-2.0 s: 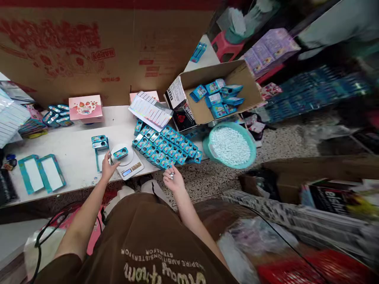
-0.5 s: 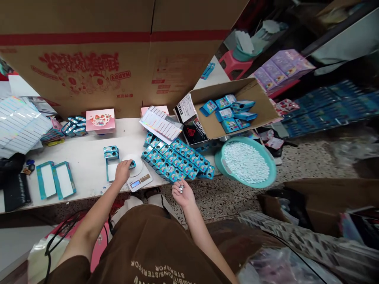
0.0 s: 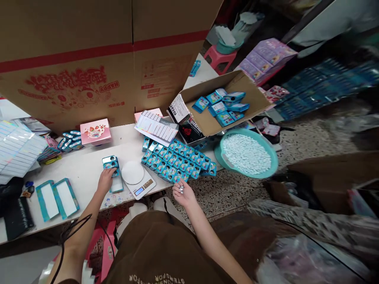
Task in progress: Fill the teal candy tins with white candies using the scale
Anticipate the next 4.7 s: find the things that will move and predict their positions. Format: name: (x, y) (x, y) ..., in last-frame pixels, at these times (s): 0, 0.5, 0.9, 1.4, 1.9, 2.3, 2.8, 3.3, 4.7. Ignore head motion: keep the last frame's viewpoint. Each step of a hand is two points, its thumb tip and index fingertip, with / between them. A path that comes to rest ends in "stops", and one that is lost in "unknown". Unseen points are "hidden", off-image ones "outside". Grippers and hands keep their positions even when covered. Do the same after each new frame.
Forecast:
teal candy tin: (146, 157) (146, 157) (146, 157) (145, 152) (139, 151) (135, 150) (134, 170) (133, 173) (141, 174)
handful of white candies: (181, 189) (190, 189) (199, 191) (211, 193) (211, 192) (212, 194) (200, 190) (190, 192) (175, 182)
left hand: (111, 177)/(118, 169) (122, 174)/(120, 164) (148, 153)/(144, 152) (145, 151)/(144, 152) unknown
right hand: (179, 179)/(182, 185) (188, 179)/(192, 186) (196, 179)/(200, 187) (209, 181)/(213, 189) (208, 181)/(213, 189) (209, 183)/(214, 191) (196, 180)/(201, 187) (187, 183)/(190, 188) (174, 174)/(175, 176)

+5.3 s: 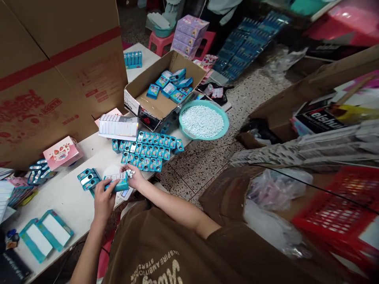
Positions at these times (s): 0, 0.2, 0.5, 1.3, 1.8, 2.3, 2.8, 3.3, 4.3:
teal candy tin: (118, 183) (120, 182) (121, 176) (110, 180) (111, 180) (111, 180) (111, 180) (109, 176) (201, 118)
handful of white candies: (130, 173) (132, 172) (134, 166) (152, 176) (153, 178) (150, 180) (151, 180) (186, 147) hidden
left hand: (113, 191)/(119, 181) (116, 188)/(118, 178) (121, 181)/(116, 175) (114, 182)/(106, 180) (116, 197)/(104, 195) (114, 207)/(104, 206) (114, 197)/(102, 195) (113, 178)/(106, 176) (201, 119)/(209, 110)
right hand: (126, 165)/(126, 166) (128, 162)/(129, 163) (134, 157)/(133, 158) (147, 166)/(152, 172) (148, 168)/(152, 174) (145, 171)/(149, 176) (145, 171)/(150, 176) (183, 136)/(187, 142) (206, 112)/(203, 109)

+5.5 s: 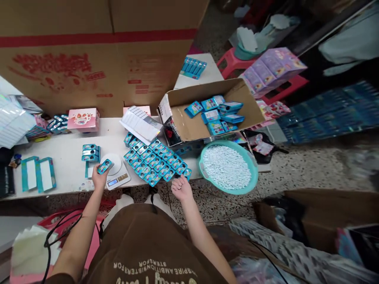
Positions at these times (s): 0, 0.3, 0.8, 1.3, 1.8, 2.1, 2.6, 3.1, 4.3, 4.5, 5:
teal candy tin: (105, 166) (105, 165) (107, 164) (107, 164) (109, 163) (95, 168) (90, 163) stops
teal candy tin: hidden hidden hidden hidden hidden hidden hidden (126, 154) (107, 160) stops
handful of white candies: (179, 186) (168, 191) (166, 193) (168, 195) (168, 199) (166, 199) (163, 196) (169, 200) (176, 196) (174, 197) (167, 199)
left hand: (110, 168)/(103, 164) (108, 168)/(104, 163) (103, 176)/(94, 167) (100, 177)/(91, 169) (113, 168)/(109, 159) (94, 173)/(97, 165) (89, 168)/(93, 160) (119, 162)/(115, 152) (104, 159)/(105, 159) (103, 160)/(105, 160) (91, 167)/(93, 165)
right hand: (180, 174)/(184, 185) (168, 178)/(172, 189) (166, 180)/(170, 191) (169, 182)/(173, 193) (167, 187)/(172, 198) (166, 187)/(171, 198) (163, 183)/(167, 194) (171, 187)/(174, 200) (177, 184)/(181, 195) (174, 185)/(178, 195) (169, 186)/(172, 197)

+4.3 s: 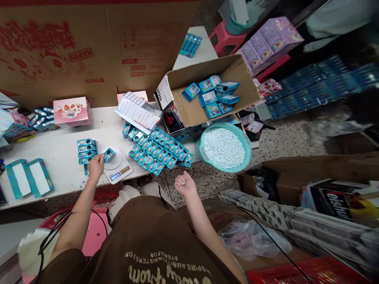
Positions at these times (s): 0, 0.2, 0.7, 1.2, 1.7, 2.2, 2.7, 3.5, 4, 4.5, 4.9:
handful of white candies: (184, 182) (181, 184) (175, 187) (172, 186) (157, 175) (118, 150) (110, 153) hidden hidden hidden hidden
left hand: (104, 155)/(105, 155) (103, 156)/(105, 155) (91, 166)/(93, 163) (87, 173)/(91, 171) (90, 173)/(92, 170) (91, 189)/(94, 185) (89, 198)/(93, 193) (88, 197)/(92, 193) (93, 187)/(97, 184) (101, 177)/(104, 176) (108, 177)/(108, 176)
right hand: (183, 171)/(188, 181) (180, 172)/(185, 182) (175, 174)/(180, 185) (171, 175)/(176, 184) (155, 166)/(158, 172) (122, 142)/(116, 146) (116, 143)/(109, 150) (116, 145)/(107, 152) (156, 151)/(146, 156) (192, 163)/(181, 165) (223, 150)/(223, 151)

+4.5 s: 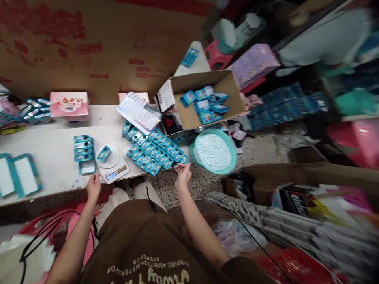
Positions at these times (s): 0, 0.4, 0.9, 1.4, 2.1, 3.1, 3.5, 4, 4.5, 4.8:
handful of white candies: hidden hidden hidden (223, 156) (124, 149) (110, 147) (109, 147) hidden hidden hidden
left hand: (96, 175)/(99, 174) (104, 175)/(104, 175) (123, 188)/(119, 187) (120, 185)/(119, 184) (90, 180)/(93, 179) (78, 184)/(83, 183) stops
right hand: (188, 163)/(177, 164) (213, 153)/(213, 154) (208, 150)/(208, 152) (229, 145)/(225, 154) (126, 142)/(124, 146) (116, 140)/(111, 147) (115, 141)/(110, 146) (115, 140)/(111, 146) (112, 142)/(104, 147) (110, 143)/(102, 147)

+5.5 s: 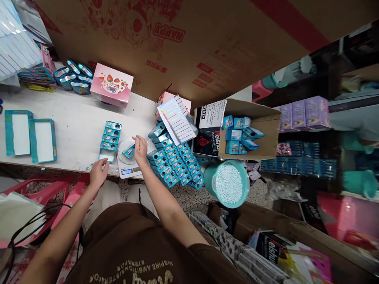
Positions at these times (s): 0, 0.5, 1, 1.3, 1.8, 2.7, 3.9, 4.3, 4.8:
left hand: (109, 162)/(109, 159) (121, 155)/(119, 150) (120, 153)/(118, 147) (120, 150)/(118, 146) (133, 154)/(129, 148) (140, 148)/(136, 146) (125, 160)/(125, 154) (117, 160)/(117, 157) (116, 161)/(116, 159)
right hand: (138, 139)/(133, 137) (157, 151)/(153, 148) (174, 176)/(168, 173) (197, 186)/(190, 182) (227, 180)/(230, 180) (232, 175)/(228, 175) (133, 148)/(134, 146) (143, 149)/(145, 148) (166, 161)/(166, 161)

